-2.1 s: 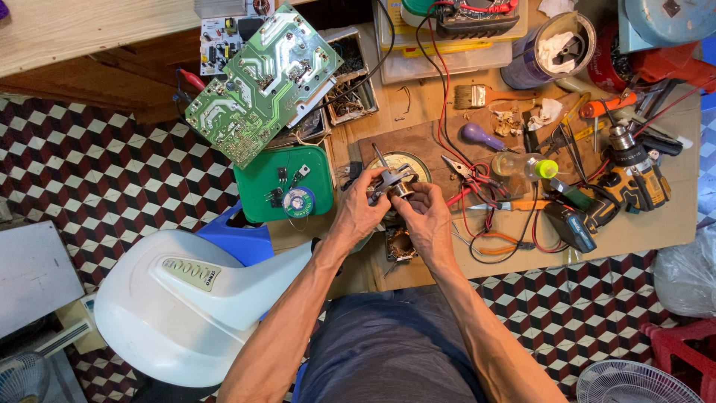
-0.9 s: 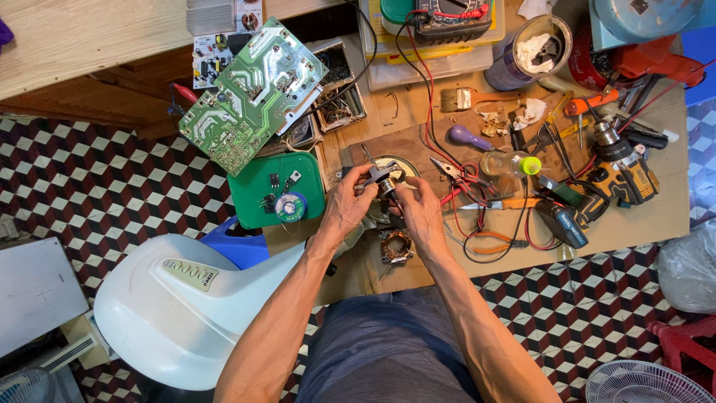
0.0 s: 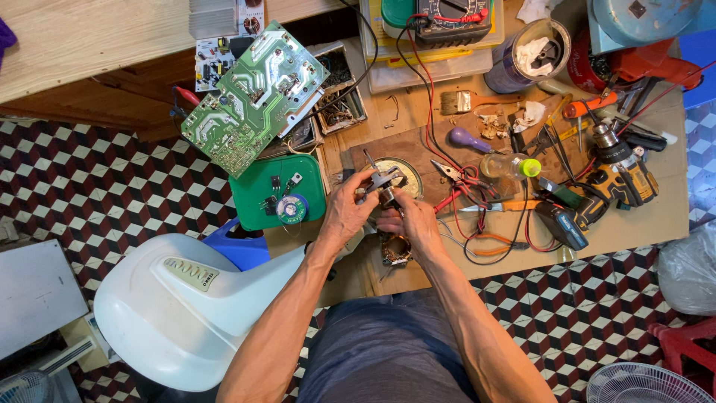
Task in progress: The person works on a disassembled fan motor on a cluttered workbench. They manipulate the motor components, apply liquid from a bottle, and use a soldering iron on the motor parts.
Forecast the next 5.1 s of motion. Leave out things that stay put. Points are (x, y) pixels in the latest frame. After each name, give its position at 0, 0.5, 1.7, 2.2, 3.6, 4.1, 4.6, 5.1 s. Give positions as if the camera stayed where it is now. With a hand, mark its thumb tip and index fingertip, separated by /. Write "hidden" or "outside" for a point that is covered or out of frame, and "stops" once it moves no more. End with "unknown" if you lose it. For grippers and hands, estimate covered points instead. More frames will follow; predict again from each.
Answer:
motor rotor with steel shaft: (388, 196) (397, 195) (396, 207) (431, 244) (664, 178) (677, 172) (666, 155) (633, 180)
metal motor end bracket: (379, 180) (385, 177) (374, 179) (371, 170) (349, 155) stops
left hand: (375, 194)/(374, 172) (381, 187)/(373, 171) (369, 165)/(367, 188) (363, 155)/(359, 176) (635, 183)/(602, 175) (664, 172)/(619, 168) (666, 160)/(610, 158) (637, 179)/(585, 175)
right hand: (398, 192)/(391, 204) (382, 201)/(408, 188) (385, 212)/(403, 203) (421, 249)/(432, 235) (634, 195)/(638, 167) outside outside (678, 27)/outside

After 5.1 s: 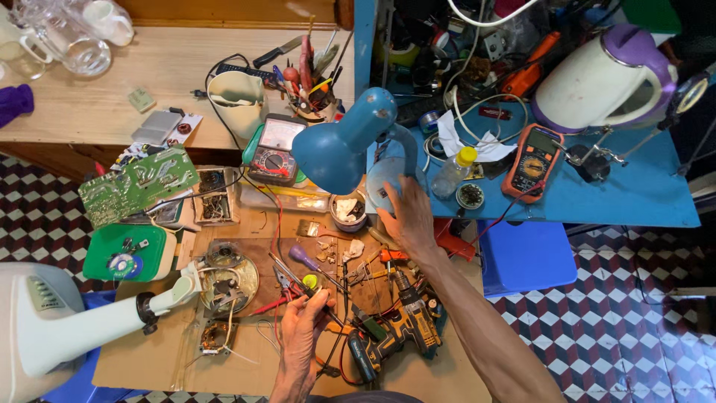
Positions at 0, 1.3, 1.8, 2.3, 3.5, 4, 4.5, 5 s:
motor rotor with steel shaft: (310, 293) (229, 323) (247, 309) (253, 282) (265, 285) stops
left hand: (321, 297)/(315, 294) (237, 325)/(236, 324) (259, 311)/(242, 313) (265, 282)/(250, 287) (287, 253)/(322, 251) (392, 208)/(403, 215) (413, 208)/(405, 195) (423, 218)/(419, 196)
right hand: (379, 211)/(386, 182) (395, 229)/(400, 207) (354, 308)/(368, 284) (363, 368)/(383, 350) (316, 277)/(335, 255) (436, 247)/(443, 238) (479, 215)/(471, 210) (452, 230)/(450, 222)

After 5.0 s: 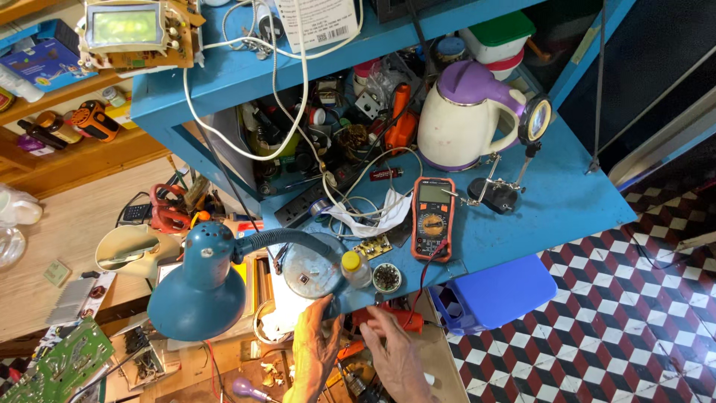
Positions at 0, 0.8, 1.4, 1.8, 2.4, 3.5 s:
helping-hands magnifier stand: (498, 190) (498, 190) (498, 190) (498, 190) (529, 184) (602, 120)
white and purple electric kettle: (467, 115) (467, 115) (467, 115) (467, 115) (467, 115) (512, 121)
left hand: (339, 316)/(327, 294) (347, 312)/(334, 291) (348, 306)/(337, 288) (350, 303)/(341, 284) (345, 302)/(338, 286) (434, 309)/(428, 286)
right hand: (366, 326)/(372, 307) (367, 186)/(362, 168) (363, 179)/(346, 159) (543, 138)/(542, 140) (546, 170)/(549, 171) (523, 140)/(540, 149)

